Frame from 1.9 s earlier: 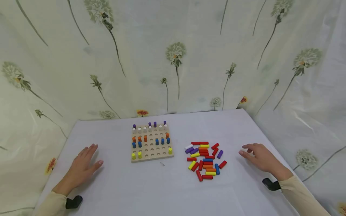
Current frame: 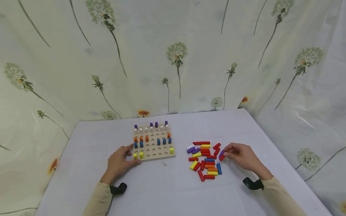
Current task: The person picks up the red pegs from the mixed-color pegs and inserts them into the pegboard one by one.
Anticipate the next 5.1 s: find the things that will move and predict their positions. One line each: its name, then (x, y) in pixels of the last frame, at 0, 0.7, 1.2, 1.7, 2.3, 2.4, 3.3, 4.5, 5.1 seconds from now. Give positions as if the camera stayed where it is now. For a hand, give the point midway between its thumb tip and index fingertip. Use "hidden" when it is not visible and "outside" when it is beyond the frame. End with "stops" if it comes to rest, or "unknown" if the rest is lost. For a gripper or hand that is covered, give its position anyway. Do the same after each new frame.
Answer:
red cylindrical peg: (222, 157) (199, 136) (169, 135) (149, 141) (139, 148) (138, 149) hidden (136, 150) (136, 150)
right hand: (228, 151) (207, 133) (177, 133) (157, 137) (146, 143) (145, 144) (141, 148) (146, 144) (167, 148)

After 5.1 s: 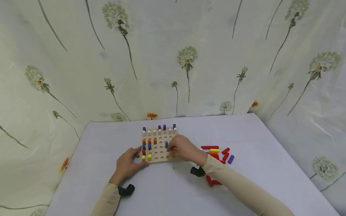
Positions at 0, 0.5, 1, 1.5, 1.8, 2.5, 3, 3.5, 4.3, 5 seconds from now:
red cylindrical peg: hidden hidden hidden (197, 160) (194, 154) (191, 150) (178, 146) (165, 141) (154, 149) (151, 152)
right hand: (175, 151) (196, 159) (200, 164) (201, 163) (198, 156) (193, 147) (186, 143) (174, 137) (162, 144) (159, 148)

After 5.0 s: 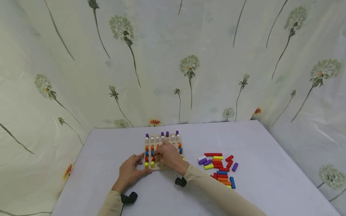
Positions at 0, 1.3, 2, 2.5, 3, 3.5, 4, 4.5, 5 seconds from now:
right hand: (162, 154) (158, 156) (159, 156) (172, 157) (195, 161) (212, 171) (215, 177) stops

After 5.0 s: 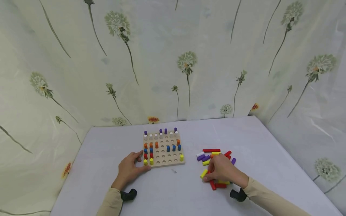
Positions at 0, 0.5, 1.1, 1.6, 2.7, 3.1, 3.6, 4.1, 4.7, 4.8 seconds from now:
red cylindrical peg: (209, 173) (210, 170) (199, 161) (186, 157) (168, 150) (164, 151) (160, 153) (160, 154) stops
right hand: (212, 174) (213, 170) (206, 156) (194, 152) (176, 145) (172, 146) (169, 148) (167, 149) stops

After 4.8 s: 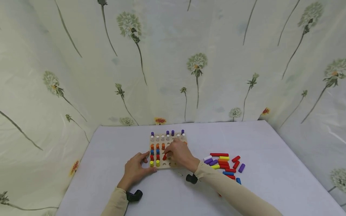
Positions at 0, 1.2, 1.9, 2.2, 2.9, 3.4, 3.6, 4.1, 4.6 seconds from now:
right hand: (172, 152) (170, 154) (169, 155) (174, 153) (206, 145) (217, 148) (218, 151) stops

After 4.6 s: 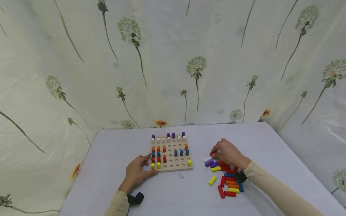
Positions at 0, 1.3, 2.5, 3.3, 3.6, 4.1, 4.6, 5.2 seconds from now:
red cylindrical peg: (213, 154) (207, 145) (181, 152) (173, 157) (173, 159) stops
right hand: (217, 154) (211, 142) (187, 149) (180, 153) (179, 154) (178, 155) (176, 156) (175, 159)

